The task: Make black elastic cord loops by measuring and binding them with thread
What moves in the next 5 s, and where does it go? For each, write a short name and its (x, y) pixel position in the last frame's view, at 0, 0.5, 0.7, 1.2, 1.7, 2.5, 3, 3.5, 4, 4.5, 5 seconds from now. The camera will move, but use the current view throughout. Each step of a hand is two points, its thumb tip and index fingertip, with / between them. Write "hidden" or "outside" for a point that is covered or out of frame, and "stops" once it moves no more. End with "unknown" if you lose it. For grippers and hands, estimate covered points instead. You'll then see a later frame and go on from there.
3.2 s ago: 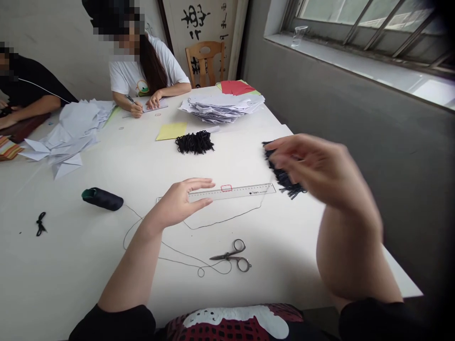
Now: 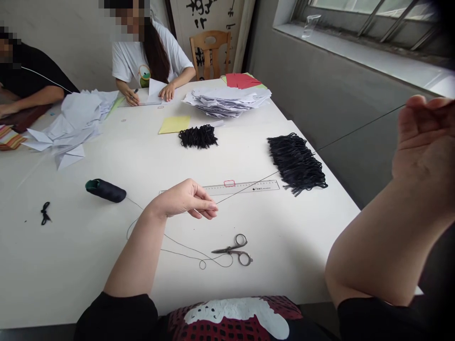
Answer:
small metal scissors: (232, 250) (232, 250) (232, 250) (232, 250) (232, 250) (218, 229) (207, 224) stops
length of thin black thread: (313, 153) (310, 150) (308, 150) (235, 191) (230, 200) stops
left hand: (220, 208)/(216, 213) (215, 204)/(211, 210) (214, 202)/(209, 209) (204, 193)/(200, 199) (202, 189)/(198, 196) (204, 190)/(201, 196) (205, 192)/(203, 199) (205, 195)/(204, 201) stops

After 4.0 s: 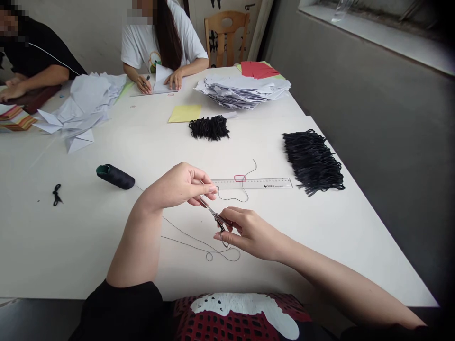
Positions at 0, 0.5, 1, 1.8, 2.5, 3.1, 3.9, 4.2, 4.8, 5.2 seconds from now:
small metal scissors: (219, 220) (218, 220) (218, 220) (217, 220) (231, 220) stops
length of thin black thread: (245, 196) (245, 196) (244, 197) (244, 198) (243, 198) (231, 181) (234, 181) (232, 181) (229, 185) (227, 182)
left hand: (221, 190)/(217, 196) (220, 190)/(216, 196) (219, 190)/(216, 196) (218, 190)/(215, 196) (224, 160)/(226, 166) (234, 162)/(239, 173) (242, 169)/(242, 173) (239, 168)/(240, 172) (236, 168)/(238, 176) (232, 164)/(233, 171)
right hand: (215, 235)/(228, 233) (212, 234)/(228, 233) (213, 234)/(228, 233) (212, 234)/(228, 233) (242, 224)/(233, 220) (229, 186)/(228, 192) (229, 177)/(229, 194) (227, 181)/(223, 191) (228, 187)/(219, 195) (229, 189)/(225, 193)

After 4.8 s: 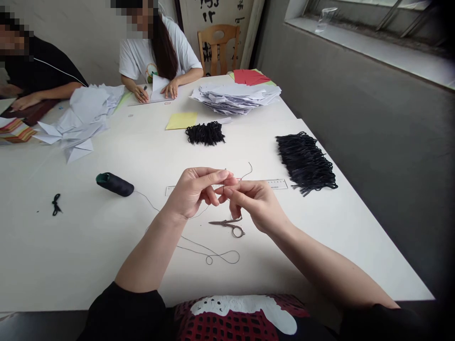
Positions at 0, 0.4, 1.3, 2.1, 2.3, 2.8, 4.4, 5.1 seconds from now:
length of thin black thread: (224, 188) (222, 185) (225, 185) (231, 185) (230, 183) (229, 183) (189, 175) (214, 178)
left hand: (230, 171)/(232, 179) (226, 167)/(227, 174) (232, 171)/(234, 175) (236, 180)/(237, 184) (234, 179)/(238, 183) (233, 180)/(236, 184) (134, 149)/(130, 139) (205, 173)/(214, 157)
right hand: (223, 189)/(215, 198) (224, 191)/(220, 196) (222, 187)/(227, 192) (225, 183)/(231, 187) stops

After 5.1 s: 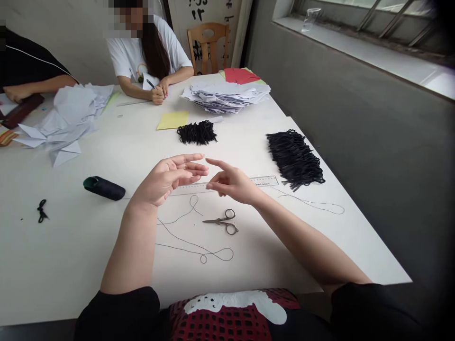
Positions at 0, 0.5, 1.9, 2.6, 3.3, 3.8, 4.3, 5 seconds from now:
black thread spool with green core: (105, 188) (105, 188) (111, 208) (122, 200) (82, 197) (90, 196) (91, 193) (91, 193)
length of thin black thread: (206, 177) (195, 160) (207, 176) stops
left hand: (194, 173)/(203, 157) (153, 152)/(151, 146) (92, 194)/(106, 191) (108, 187)/(117, 187) (96, 187)/(76, 191) (108, 189)/(93, 189) (95, 197)/(56, 191) unknown
right hand: (209, 187)/(204, 163) (224, 165)/(222, 164) (160, 211)/(166, 211) (228, 205)/(222, 214) unknown

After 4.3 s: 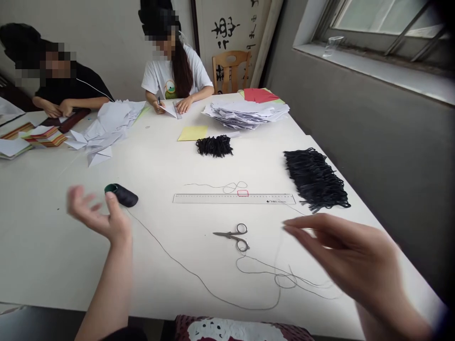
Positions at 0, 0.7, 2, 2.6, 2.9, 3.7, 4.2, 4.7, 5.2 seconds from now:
length of thin black thread: (220, 187) (220, 187) (220, 187) (220, 187) (220, 187) (222, 185) (232, 181) (238, 174) (233, 172)
right hand: (285, 228)/(285, 229) (294, 179)/(295, 188) (260, 180)/(261, 186) (244, 189)/(246, 193) (235, 199)/(236, 202) (235, 185)/(233, 185) (240, 169)/(235, 172) (244, 168)/(241, 174) (239, 162)/(232, 170)

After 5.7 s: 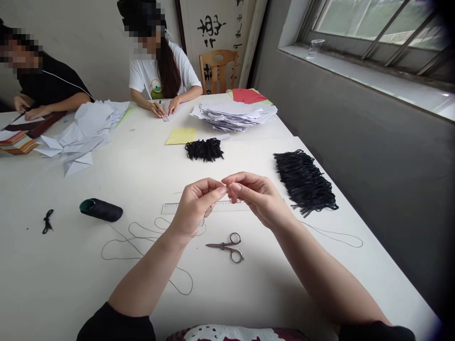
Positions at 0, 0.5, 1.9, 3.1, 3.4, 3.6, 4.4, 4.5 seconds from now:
length of thin black thread: (225, 187) (227, 188) (225, 186) (225, 185) (225, 186) (226, 188) (232, 214) (231, 212)
left hand: (227, 187)/(225, 194) (229, 187)/(228, 195) (225, 184)/(222, 195) (224, 184)/(226, 191) (223, 187)/(224, 196) (227, 190)/(226, 198) (233, 217)/(229, 225) (233, 214)/(230, 223)
right hand: (229, 184)/(224, 184) (228, 184)/(229, 189) (226, 183)/(224, 185) (231, 179)/(225, 183) (232, 182)/(230, 185) (230, 184)/(228, 190) (244, 216)/(231, 222) (245, 216)/(229, 221)

